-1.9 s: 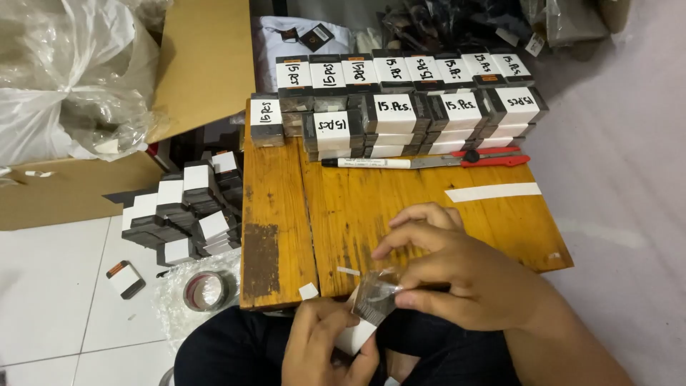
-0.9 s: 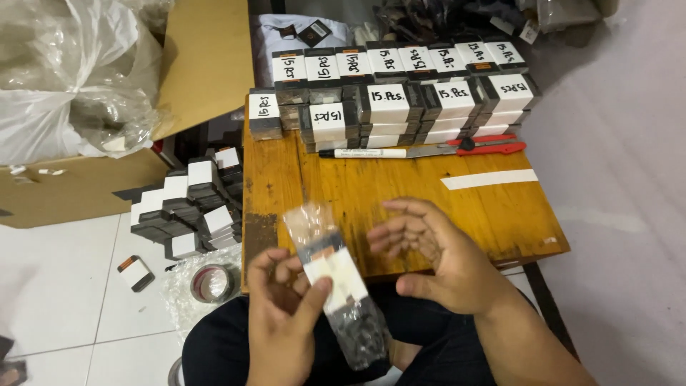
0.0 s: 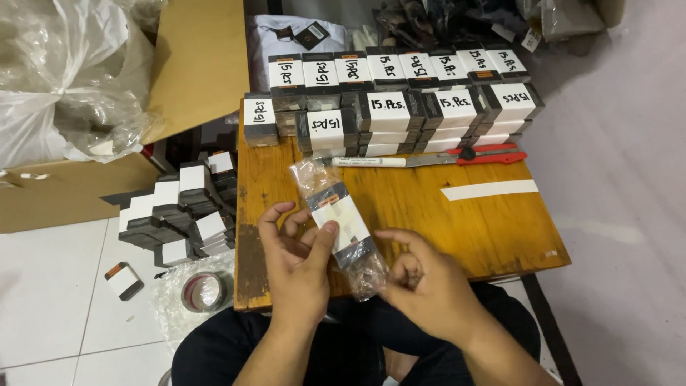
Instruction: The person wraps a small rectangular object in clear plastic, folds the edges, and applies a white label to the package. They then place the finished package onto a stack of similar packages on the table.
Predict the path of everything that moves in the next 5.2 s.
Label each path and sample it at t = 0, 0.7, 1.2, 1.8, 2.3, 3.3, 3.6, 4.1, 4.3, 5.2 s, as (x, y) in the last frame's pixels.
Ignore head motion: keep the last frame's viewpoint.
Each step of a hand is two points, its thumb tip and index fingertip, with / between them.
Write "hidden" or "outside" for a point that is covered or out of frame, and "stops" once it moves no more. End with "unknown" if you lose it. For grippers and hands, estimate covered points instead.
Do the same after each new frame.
plastic-wrapped card bundle with white band: (340, 225) (377, 236) (381, 222) stops
left hand: (329, 228)/(295, 208) (373, 247)/(365, 211) (373, 233)/(372, 216) (376, 233)/(372, 217) (371, 229)/(379, 210) (369, 228)/(375, 208) (372, 233)/(382, 205) (374, 233)/(391, 210) (373, 230)/(389, 210) (376, 229)/(377, 209)
right hand: (376, 290)/(378, 236) (384, 244)/(400, 203) (385, 241)/(410, 200) (395, 231)/(409, 205) (428, 211)/(416, 194) (418, 173)/(414, 151) (404, 236)/(414, 206) (403, 232)/(401, 212) (399, 234)/(397, 212) (392, 235)/(390, 211)

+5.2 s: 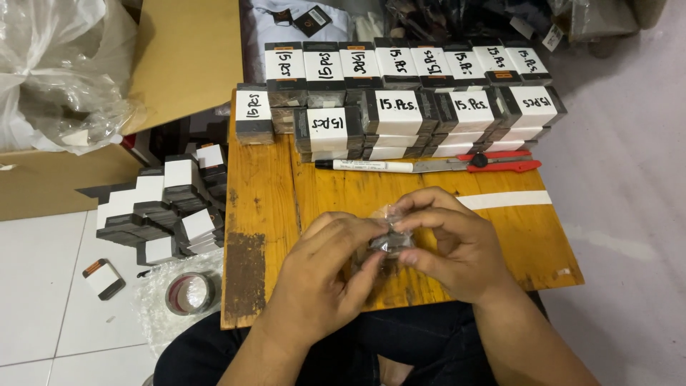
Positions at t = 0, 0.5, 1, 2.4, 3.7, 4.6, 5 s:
left hand: (384, 254)/(386, 232) (399, 254)/(389, 236) (386, 237)/(370, 226) (384, 235)/(389, 230) (385, 233)/(391, 218) (386, 234)/(392, 227) (384, 239)/(387, 236)
right hand: (400, 257)/(398, 230) (405, 233)/(396, 227) (393, 233)/(404, 167) (394, 244)/(417, 206) (399, 240)/(394, 230) (393, 243)/(386, 213) (394, 248)/(392, 217)

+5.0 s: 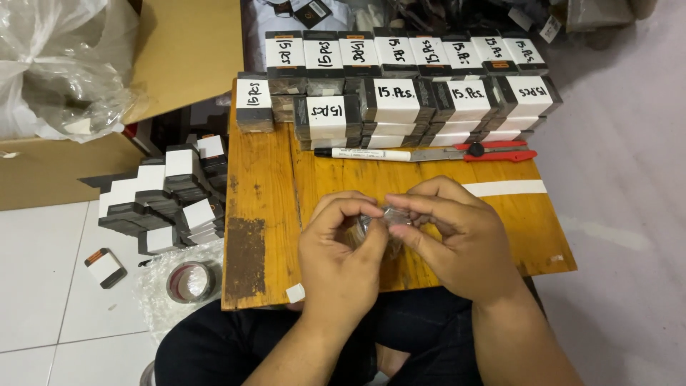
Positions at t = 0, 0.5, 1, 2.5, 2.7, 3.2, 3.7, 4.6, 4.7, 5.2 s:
plastic-wrapped card bundle with white band: (382, 227) (382, 228) (379, 226) (386, 215) (390, 224) (389, 237) stops
left hand: (381, 219)/(384, 215) (383, 224)/(394, 217) (391, 233)/(389, 221) (392, 229)/(393, 221) (380, 247)/(401, 220) (391, 222)/(398, 215) (398, 222)/(408, 219) (392, 218)/(403, 214) (393, 218)/(402, 222) (390, 224)/(400, 227)
right hand: (390, 228)/(389, 198) (396, 230)/(393, 224) (392, 225)/(391, 225) (392, 240)/(395, 222) (389, 262)/(400, 227) (394, 259)/(401, 223) (399, 255)/(402, 224) (456, 192)/(447, 189) stops

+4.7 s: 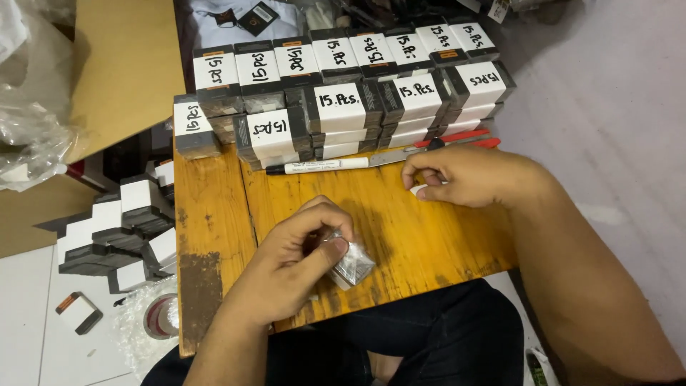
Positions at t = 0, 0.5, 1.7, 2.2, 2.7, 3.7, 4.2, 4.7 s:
plastic-wrapped card bundle with white band: (347, 261) (345, 265) (346, 267) (347, 266) (346, 267) (348, 269) (349, 271) (346, 274)
small white tape piece: (418, 191) (418, 191) (416, 191) (415, 197) (419, 196) (427, 195) (374, 250) (353, 249)
left hand: (344, 242)/(354, 245) (340, 248)/(353, 249) (344, 250)/(357, 251) (343, 249)/(349, 248) (347, 249)/(355, 251) (348, 253)/(358, 252) (350, 254)/(358, 254) (347, 259)/(335, 231)
right hand: (418, 195)/(411, 194) (416, 195)/(410, 195) (417, 197)/(408, 192) (422, 191)/(415, 194) (434, 181)/(426, 192) (429, 184)/(422, 191) (368, 254)/(378, 245) (347, 250)/(355, 244)

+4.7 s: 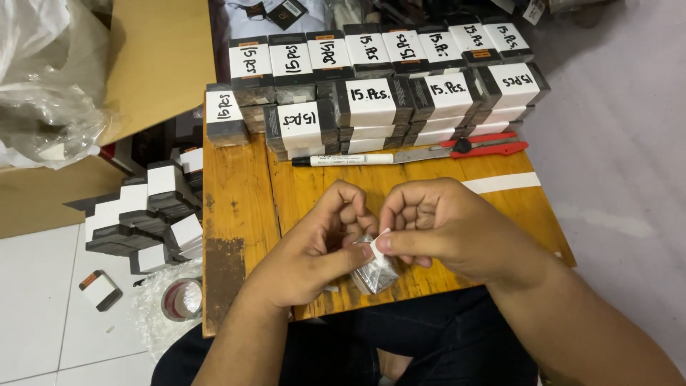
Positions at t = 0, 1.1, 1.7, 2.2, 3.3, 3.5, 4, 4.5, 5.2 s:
plastic-wrapped card bundle with white band: (373, 268) (377, 279) (382, 284) (356, 287) (362, 286) (362, 284) (358, 279) (359, 281) (319, 264)
small white tape piece: (381, 243) (368, 203) (375, 217) (371, 221) (377, 286) (371, 287) hidden hidden hidden
left hand: (375, 253)/(364, 224) (370, 266)/(372, 258) (372, 280)/(372, 268) (371, 305)/(364, 280) (391, 322)/(378, 307) (385, 313)/(376, 300) (388, 318)/(382, 298) (392, 319)/(382, 302) (274, 287)/(279, 258)
right hand: (374, 245)/(383, 239) (376, 262)/(375, 205) (385, 258)/(382, 217) (373, 280)/(378, 223) (387, 283)/(386, 288) (383, 284)/(382, 281) (370, 280)/(376, 274) (370, 282)/(373, 265) (408, 314)/(436, 278)

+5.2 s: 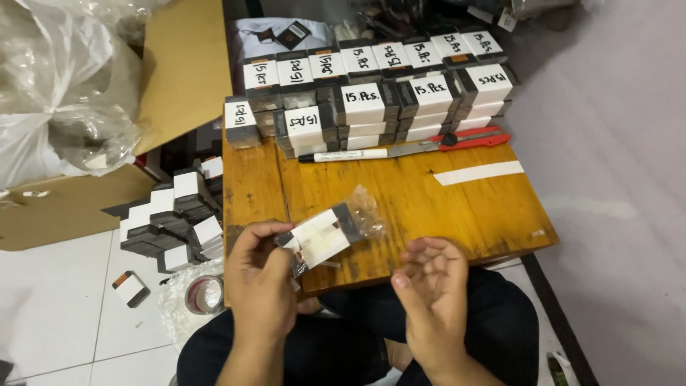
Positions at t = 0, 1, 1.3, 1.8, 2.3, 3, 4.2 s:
plastic-wrapped card bundle with white band: (323, 236) (329, 227) (330, 226) (329, 226) (335, 224) (331, 231) (334, 233)
left hand: (285, 255)/(289, 230) (330, 244)/(325, 207) (326, 246)/(312, 209) (320, 242)/(308, 218) (322, 237)/(313, 216) (321, 241)/(326, 233) (323, 247)/(328, 238)
right hand: (399, 275)/(423, 244) (338, 221)/(336, 209) (338, 192)/(343, 190) (381, 174)/(379, 131) (349, 237)/(356, 202) (337, 243)/(336, 228) (341, 255)/(353, 240)

